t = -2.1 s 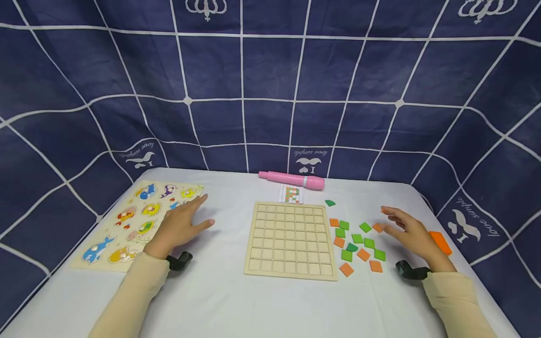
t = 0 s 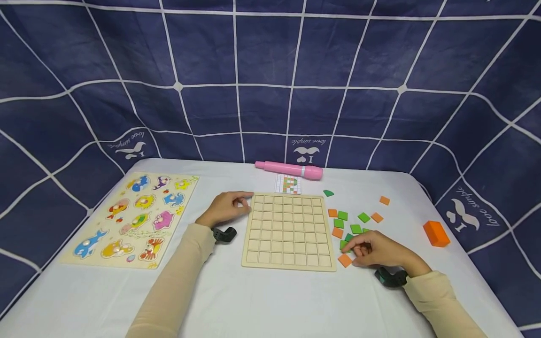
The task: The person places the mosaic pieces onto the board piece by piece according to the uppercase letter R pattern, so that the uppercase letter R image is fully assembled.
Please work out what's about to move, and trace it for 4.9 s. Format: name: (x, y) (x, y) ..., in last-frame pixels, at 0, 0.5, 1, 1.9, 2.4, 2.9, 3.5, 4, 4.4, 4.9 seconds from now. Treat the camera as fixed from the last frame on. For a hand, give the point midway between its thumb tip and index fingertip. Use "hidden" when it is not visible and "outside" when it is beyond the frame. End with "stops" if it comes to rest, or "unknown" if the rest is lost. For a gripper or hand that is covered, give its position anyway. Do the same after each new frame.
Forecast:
orange square tile: (345, 260) (345, 260) (346, 253) (329, 223) (308, 214) (295, 208) (282, 205) (278, 206) stops
right hand: (348, 263) (350, 264) (352, 258) (333, 226) (311, 215) (295, 210) (283, 206) stops

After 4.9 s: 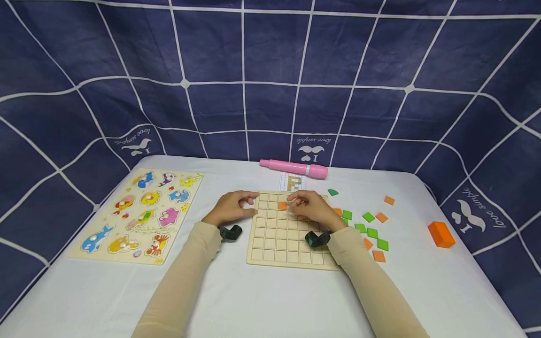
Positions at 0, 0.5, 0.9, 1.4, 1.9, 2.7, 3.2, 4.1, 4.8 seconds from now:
light green square tile: (350, 245) (350, 245) (350, 245) (350, 245) (350, 245) (350, 245) (350, 245) (351, 240) (347, 227)
right hand: (286, 207) (307, 212) (330, 220) (350, 227) (351, 230) (358, 247) (355, 250) (356, 245) (352, 231)

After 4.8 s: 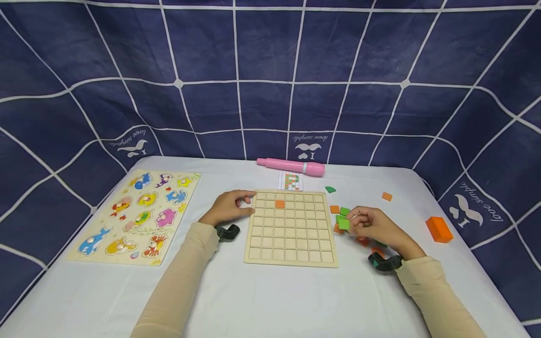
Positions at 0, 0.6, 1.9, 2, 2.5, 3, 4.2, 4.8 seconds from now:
light green square tile: (344, 224) (317, 208) (293, 199) (293, 199) (292, 203) stops
right hand: (349, 228) (320, 210) (294, 201) (294, 201) (293, 204) (290, 207) (323, 211) (371, 236)

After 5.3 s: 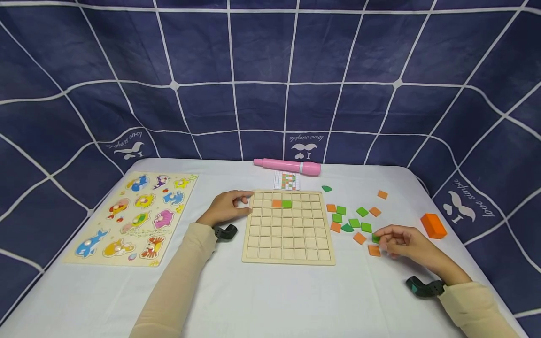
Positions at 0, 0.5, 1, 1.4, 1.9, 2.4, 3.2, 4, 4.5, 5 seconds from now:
orange square tile: (374, 251) (374, 251) (374, 251) (374, 251) (374, 250) (374, 243) (346, 216) (313, 199) (304, 198) (300, 198)
right hand: (380, 243) (381, 245) (381, 252) (379, 256) (379, 255) (378, 248) (349, 219) (314, 202) (306, 200) (301, 201)

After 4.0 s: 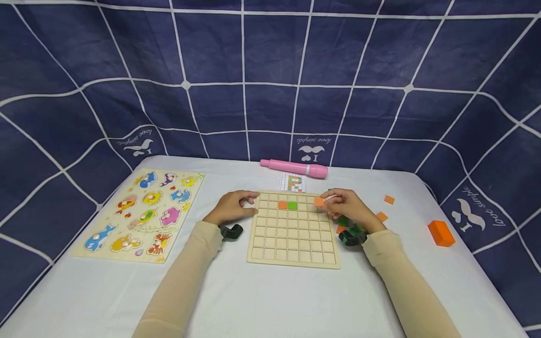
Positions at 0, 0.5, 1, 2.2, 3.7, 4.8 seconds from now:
orange square tile: (320, 201) (310, 200) (306, 200) (303, 205) stops
right hand: (321, 204) (312, 202) (308, 203) (305, 207) (344, 215) (359, 225)

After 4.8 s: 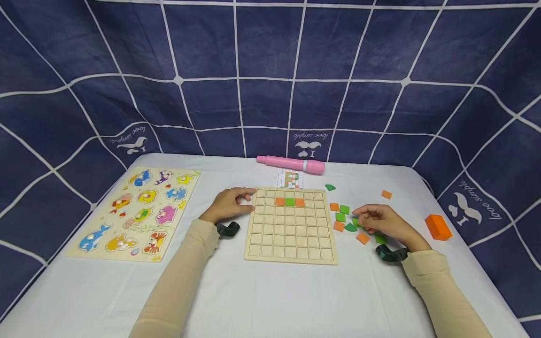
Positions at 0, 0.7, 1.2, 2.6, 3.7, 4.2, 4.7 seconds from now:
dark green quarter-circle tile: (351, 227) (351, 227) (350, 226) (352, 212) (329, 199) (317, 199) (312, 202)
right hand: (356, 220) (351, 230) (352, 230) (350, 211) (329, 197) (316, 198) (309, 200)

